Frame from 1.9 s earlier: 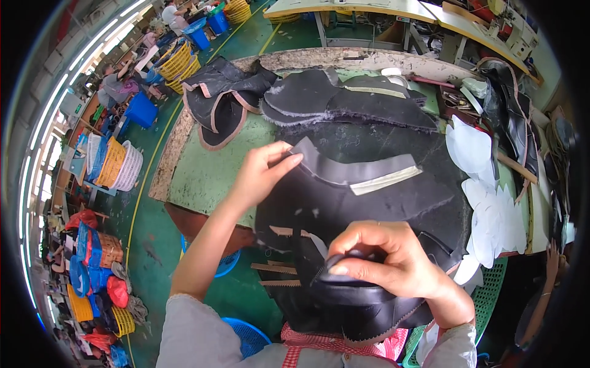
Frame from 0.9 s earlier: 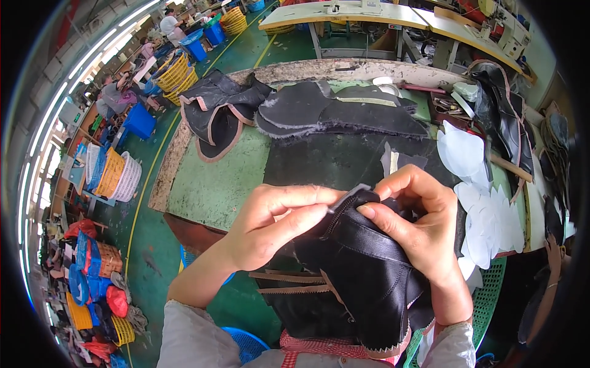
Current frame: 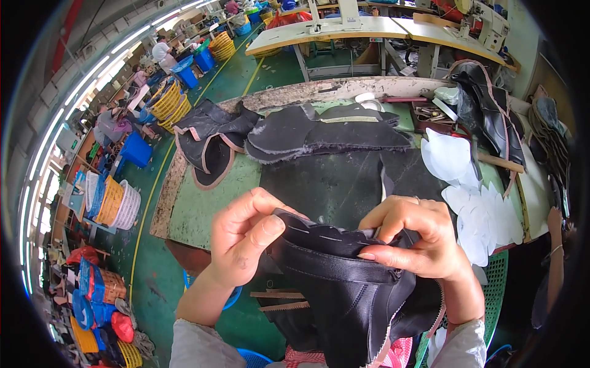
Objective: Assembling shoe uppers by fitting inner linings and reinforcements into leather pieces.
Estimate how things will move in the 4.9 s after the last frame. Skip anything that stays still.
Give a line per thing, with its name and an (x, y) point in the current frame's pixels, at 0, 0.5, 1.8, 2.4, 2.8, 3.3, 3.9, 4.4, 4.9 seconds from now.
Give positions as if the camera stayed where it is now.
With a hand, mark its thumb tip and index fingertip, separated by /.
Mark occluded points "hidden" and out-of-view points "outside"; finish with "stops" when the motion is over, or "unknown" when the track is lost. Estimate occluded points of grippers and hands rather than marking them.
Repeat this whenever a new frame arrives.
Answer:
black leather boot upper with buckle: (350, 290) (351, 298) (354, 305) (359, 295) (372, 286) (367, 292) (352, 270) (348, 125) (355, 199)
purple and grey fur lining: (387, 202) (359, 245) (366, 263) (384, 255) (388, 241) (374, 257) (353, 230) (360, 198) (364, 172)
left hand: (275, 224)/(283, 218) (316, 267)/(307, 259) (331, 298)/(340, 274) (354, 283)/(351, 268) (363, 275)/(353, 255) (370, 272)/(348, 262) (348, 251)/(325, 245) (311, 116)/(310, 120) (295, 191)/(313, 186)
right hand: (361, 257)/(389, 246) (380, 286)/(397, 261) (399, 281)/(415, 262) (414, 259)/(424, 249) (410, 260)/(426, 253) (400, 265)/(405, 253) (414, 310)/(416, 301) (361, 176)/(398, 136) (373, 214)/(365, 211)

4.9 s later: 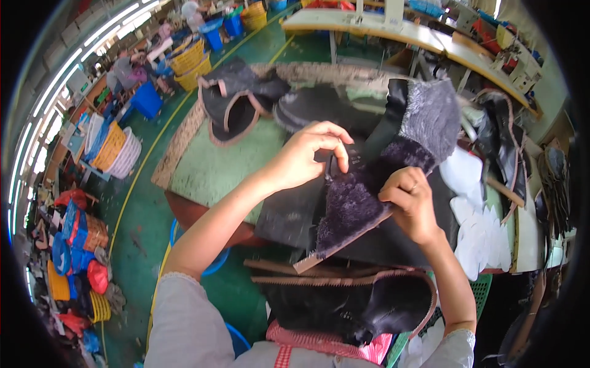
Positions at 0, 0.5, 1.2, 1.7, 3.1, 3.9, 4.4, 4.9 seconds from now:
black leather boot upper with buckle: (378, 184) (350, 220) (349, 236) (357, 222) (326, 219) (348, 213) stops
purple and grey fur lining: (392, 161) (365, 199) (374, 197) (368, 206) (321, 211) (352, 204) stops
left hand: (321, 164)/(342, 162) (325, 211)/(335, 190) (322, 231)/(337, 198) (321, 221)/(330, 199) (340, 252)/(356, 221) (344, 243)/(367, 228) (364, 192)/(370, 170) (361, 187)/(357, 173)
right hand: (390, 204)/(386, 198) (359, 256)/(349, 218) (356, 229)/(355, 230) (328, 259)/(326, 248) (403, 241)/(391, 223) (418, 206)/(429, 202) (414, 217)/(419, 198) (407, 224)/(408, 191)

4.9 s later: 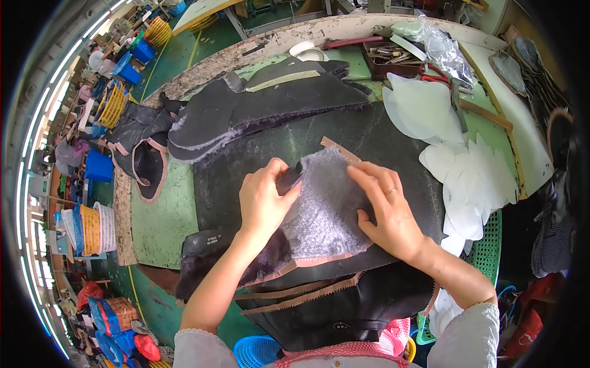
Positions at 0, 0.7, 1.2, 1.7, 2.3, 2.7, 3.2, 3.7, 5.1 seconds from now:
black leather boot upper with buckle: (286, 225) (277, 233) (278, 231) (283, 196) (273, 199) (266, 242) (276, 274) (285, 202) (383, 310)
purple and grey fur lining: (295, 216) (282, 222) (283, 220) (295, 231) (320, 253) (350, 278) (350, 259) hidden hidden
left hand: (298, 185)/(285, 173) (289, 272)/(308, 236) (288, 261)/(284, 230) (192, 212)/(204, 212) (203, 216)/(194, 140) (276, 308)/(280, 69) (267, 281)/(248, 253) (197, 155)/(120, 54) (296, 320)/(307, 306)
right hand: (370, 211)/(352, 176) (333, 229)/(325, 182) (353, 235)/(343, 217) (480, 210)/(394, 183) (343, 212)/(325, 216) (308, 326)/(311, 302) (326, 310)/(317, 265) (330, 243)/(314, 206) (387, 333)/(384, 324)

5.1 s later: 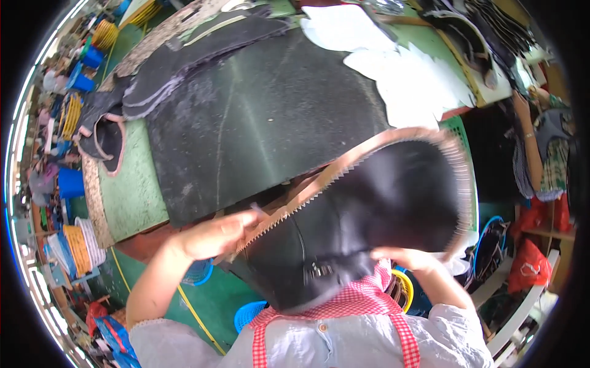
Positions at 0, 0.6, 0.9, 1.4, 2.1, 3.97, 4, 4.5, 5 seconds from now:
black leather boot upper with buckle: (355, 225) (326, 230) stops
black leather upper with tan trim: (100, 112) (100, 112) (100, 112) (100, 112) (100, 112) (99, 154) (97, 161) (105, 171) (72, 174)
white notched toe reinforcement: hidden (408, 137) (403, 120) (411, 112) (411, 103) (345, 80) (344, 81) (371, 90) (398, 101)
left hand: (253, 237)/(266, 226) (348, 194)/(361, 175) (386, 156)/(399, 142) (392, 156)/(405, 143) (393, 156)/(404, 142) (112, 168)/(110, 157) (118, 171)/(113, 160) (86, 158)/(86, 155) (54, 168)/(56, 167)
right hand: (367, 252)/(361, 244) (429, 146)/(430, 118) (426, 135)/(418, 109) (429, 130)/(427, 108) (430, 101)/(433, 105) (371, 54)/(368, 64) (371, 55)/(368, 64) (400, 68)/(397, 74) (425, 82)/(418, 86)

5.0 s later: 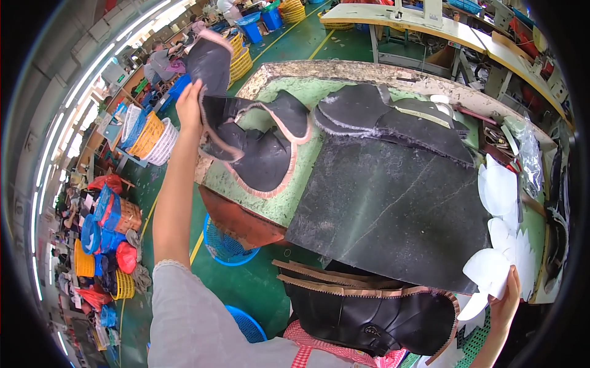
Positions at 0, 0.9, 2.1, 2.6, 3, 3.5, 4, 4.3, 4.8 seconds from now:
black leather upper with tan trim: (221, 106) (184, 118) (404, 240) (404, 240) (404, 240) (428, 218) (401, 200) (406, 198) (381, 204)
black leather upper with tan trim: (263, 156) (247, 149) (257, 150) stops
white notched toe reinforcement: (489, 270) (272, 215) (410, 208) (379, 226) (377, 222) (382, 222) (365, 153) (372, 155) (352, 146)
left hand: (206, 82)/(206, 82) (151, 85)/(155, 96) (354, 175)/(365, 194) (359, 212)/(350, 219) (358, 240)/(377, 214) (358, 230)/(371, 225) (414, 257)/(439, 232) (410, 253)/(437, 238) (363, 255)/(393, 252)
right hand: (512, 267)/(506, 267) (281, 186)/(280, 183) (453, 200)/(442, 211) (405, 223)/(409, 235) (385, 239)/(391, 226) (394, 245)/(389, 233) (510, 189)/(511, 181) (487, 205)/(498, 184) (483, 208)/(492, 198)

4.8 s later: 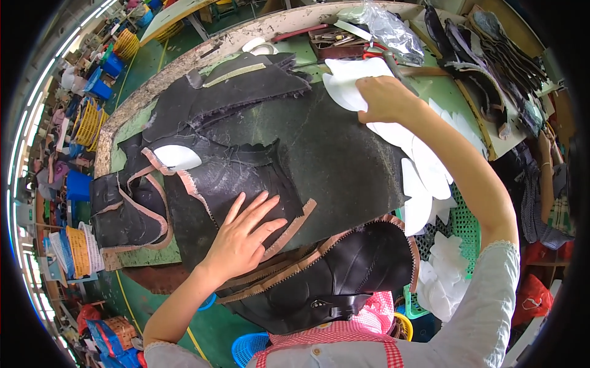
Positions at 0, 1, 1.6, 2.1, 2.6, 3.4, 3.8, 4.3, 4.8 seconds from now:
black leather upper with tan trim: (235, 189) (232, 188) (232, 188) (232, 188) (232, 188) (232, 188) (248, 189) (249, 272) (250, 272)
white notched toe reinforcement: (177, 157) (181, 168) (181, 168) (181, 168) (181, 168) (181, 168) (192, 159) hidden hidden
white curved heel reinforcement: (355, 81) (365, 74) (382, 82) (444, 20) (264, 236) (274, 240) (294, 220) hidden hidden
left hand: (259, 242)/(283, 222) (352, 85)/(336, 52) (356, 86)/(351, 80) (355, 91)/(356, 91) (233, 226)/(243, 227) (280, 172)/(249, 162) (234, 178)/(232, 173) (223, 250)/(217, 230) (187, 194)/(198, 201)
right hand: (365, 111)/(370, 95) (376, 86)/(375, 82) (400, 64)/(404, 71) (461, 18)/(459, 16) (295, 212)/(304, 208) (305, 276)/(287, 235) (318, 190)/(307, 167) (239, 251)/(227, 231) (221, 228)/(213, 218)

